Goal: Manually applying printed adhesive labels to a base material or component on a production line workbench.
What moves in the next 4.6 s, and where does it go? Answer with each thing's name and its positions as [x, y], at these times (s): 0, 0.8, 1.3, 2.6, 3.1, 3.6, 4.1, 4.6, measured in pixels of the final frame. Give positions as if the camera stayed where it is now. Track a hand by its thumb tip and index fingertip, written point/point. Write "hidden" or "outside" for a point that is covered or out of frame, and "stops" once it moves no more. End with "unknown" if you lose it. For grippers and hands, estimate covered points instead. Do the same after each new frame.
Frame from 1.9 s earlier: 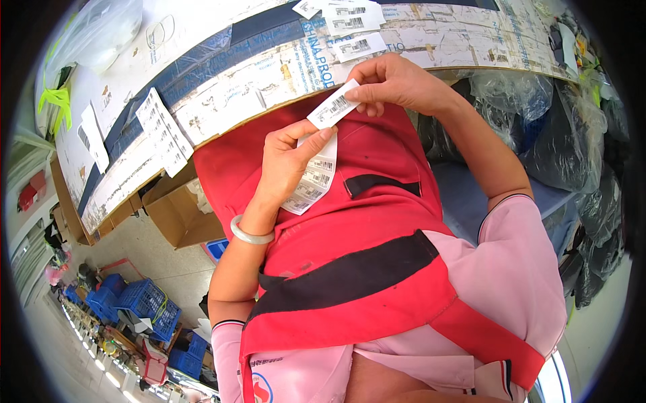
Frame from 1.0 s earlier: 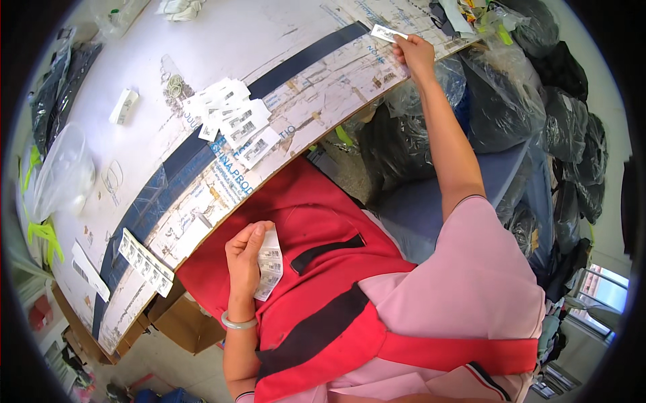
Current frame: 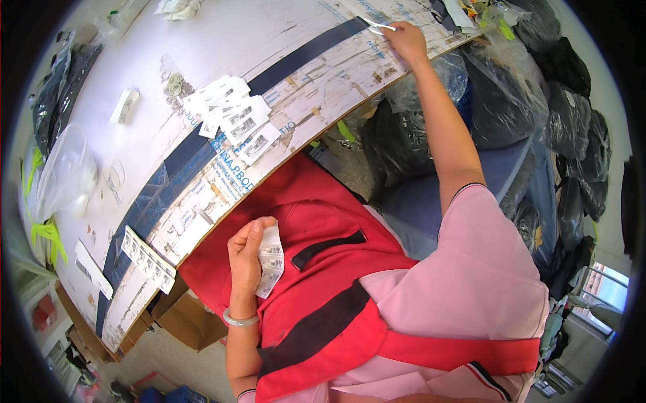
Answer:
barcode label backing strip: [270, 259] [257, 275] [231, 283] [235, 280] stops
left hand: [258, 224]/[271, 221] [252, 257]/[251, 244] [214, 268]/[210, 256] [196, 268]/[220, 262] [205, 263]/[221, 258] stops
right hand: [384, 30]/[389, 32] [273, 136]/[275, 126] [233, 162]/[230, 151] [195, 221]/[201, 217] stops

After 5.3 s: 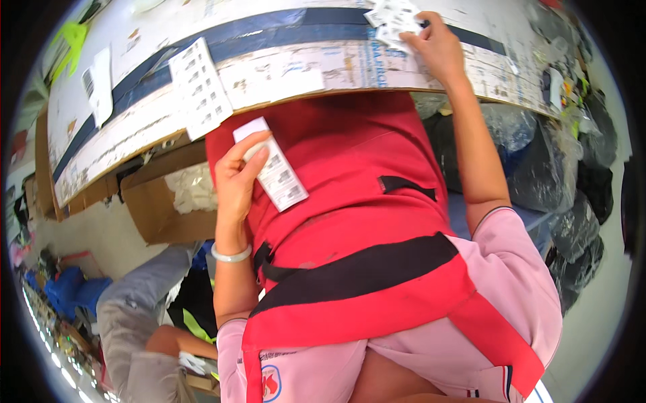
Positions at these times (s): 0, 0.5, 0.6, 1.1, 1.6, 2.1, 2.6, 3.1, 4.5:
barcode label backing strip: [274, 167] [287, 170] [287, 172] [276, 166] [279, 164] [278, 164] [281, 165] [280, 163] [274, 154]
small barcode label: hidden [270, 153] [269, 155] [290, 92] [291, 87] [291, 86] [290, 86] [293, 84] hidden
left hand: [267, 154]/[265, 136] [272, 154]/[272, 137] [279, 159]/[280, 145] [255, 136]/[276, 143] [263, 138]/[277, 141] [264, 139]/[277, 140] [264, 139]/[276, 140] [265, 139]/[277, 139] [256, 148]/[270, 135]
right hand: [404, 37]/[415, 37] [291, 151]/[292, 152] [290, 151]/[291, 152] [303, 87]/[305, 90] [296, 76]/[304, 78] [295, 74]/[304, 77] [294, 76]/[303, 79] [303, 73]/[309, 77] [291, 149]/[299, 154]

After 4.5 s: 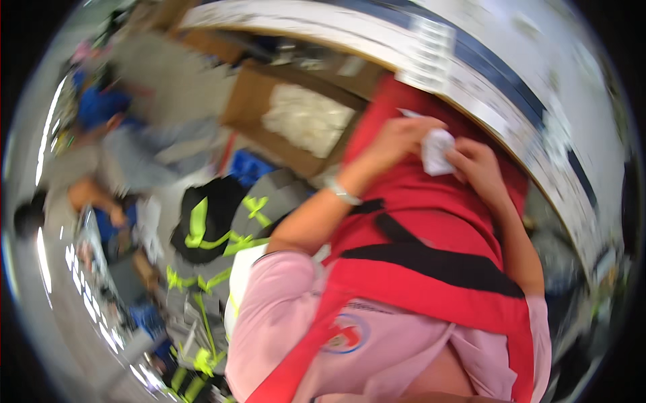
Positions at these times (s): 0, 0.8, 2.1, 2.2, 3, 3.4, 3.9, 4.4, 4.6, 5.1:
barcode label backing strip: [434, 146] [436, 150] [430, 153] [430, 153] [426, 153] [436, 153] [433, 131] [434, 134] [433, 148] [430, 149]
small barcode label: hidden [477, 130] [481, 116] [481, 116] [504, 123] [550, 145] hidden hidden hidden hidden
small barcode label: hidden [451, 166] [433, 174] [433, 174] [429, 174] [439, 172] [443, 149] [455, 147] [485, 119] [482, 114]
left hand: [429, 131]/[440, 131] [428, 125]/[435, 148] [432, 133]/[435, 141] [432, 133]/[435, 141] [427, 132]/[431, 139] [436, 157]/[443, 142] [439, 153]/[444, 149] [433, 140]/[438, 154] [435, 133]/[437, 151] [432, 137]/[435, 149]
right hand: [449, 154]/[449, 162] [488, 135]/[485, 136] [492, 114]/[490, 120] [492, 114]/[490, 120] [518, 123]/[512, 127] [555, 149]/[560, 152] [454, 163]/[450, 167] [466, 149]/[465, 148] [497, 120]/[494, 124] [497, 115]/[495, 121]

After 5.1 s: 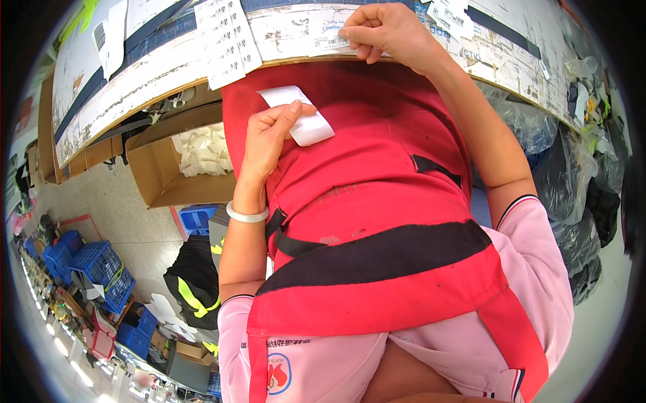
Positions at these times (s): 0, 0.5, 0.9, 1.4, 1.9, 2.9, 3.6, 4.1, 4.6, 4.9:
barcode label backing strip: [303, 117] [302, 116] [303, 116] [298, 118] [249, 128] hidden hidden hidden hidden hidden
small barcode label: [330, 41] [330, 43] [330, 43] outside [445, 20] hidden hidden hidden hidden hidden
long barcode label strip: [218, 42] [218, 42] [218, 42] [218, 42] [218, 42] [211, 34] [178, 44] [268, 126] [284, 138] [287, 143]
left hand: [295, 105]/[309, 112] [296, 104]/[311, 111] [296, 103]/[312, 110] [291, 107]/[306, 111] [237, 124]/[243, 110] [215, 60]/[219, 72] [176, 74]/[186, 66] [255, 96]/[262, 87] [290, 98]/[291, 91] [298, 103]/[296, 94]
right hand: [348, 30]/[351, 37] [347, 30]/[351, 37] [345, 33]/[350, 38] [442, 4]/[439, 9] [460, 23]/[467, 19] [385, 33]/[385, 29] [300, 101]/[295, 94] [298, 144]/[302, 137] [314, 88]/[309, 91] [317, 100]/[309, 103]

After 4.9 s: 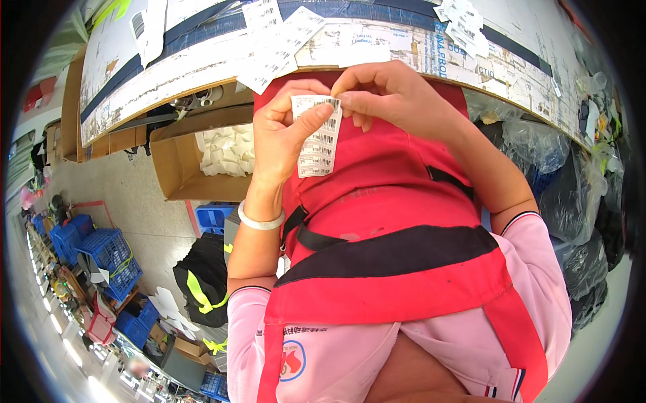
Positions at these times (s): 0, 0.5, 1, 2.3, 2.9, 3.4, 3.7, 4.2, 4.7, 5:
long barcode label strip: [317, 136] [332, 123] hidden [316, 134] [317, 136] [317, 136] [331, 137] [327, 136] [322, 134] [320, 133]
stack of blank white tags: [364, 55] [364, 55] [364, 55] [355, 54] [349, 54] [363, 53] stops
small barcode label: [316, 103] [332, 88] hidden [317, 93] [317, 94] [318, 94] [338, 102] [365, 54] [361, 49] [359, 51]
left hand: [328, 104]/[326, 96] [345, 101]/[342, 95] unknown
right hand: [345, 103]/[337, 105] [358, 86]/[352, 88] [354, 66]/[346, 29] [350, 63]/[353, 41] [341, 76]/[335, 55] [347, 71]/[346, 57] [363, 94]/[355, 104] [384, 53]/[382, 54] [374, 42]/[375, 48] [372, 44]/[374, 48]

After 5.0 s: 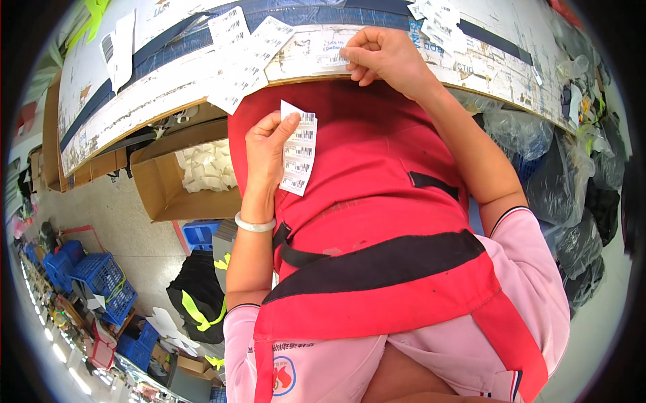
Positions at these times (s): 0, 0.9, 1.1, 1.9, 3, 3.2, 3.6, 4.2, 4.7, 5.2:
small barcode label: [332, 59] [331, 62] [331, 61] [440, 29] hidden hidden hidden hidden hidden hidden
small barcode label: hidden hidden hidden hidden [337, 54] [336, 60] [333, 61] [332, 61] [426, 26] [451, 36]
left hand: [294, 117]/[297, 119] [294, 118]/[297, 118] [294, 117]/[297, 117] [302, 110]/[305, 106] [279, 99]/[293, 107] [279, 100]/[293, 108] [279, 99]/[293, 107] [281, 100]/[295, 107] [272, 103]/[291, 106] [262, 92]/[281, 90]
right hand: [345, 51]/[347, 55] [342, 53]/[347, 57] [340, 53]/[345, 56] [435, 38]/[443, 34] [352, 47]/[355, 54] [349, 50]/[352, 56] [348, 50]/[352, 57] [346, 52]/[349, 58] [432, 29]/[432, 35] [355, 98]/[355, 93]

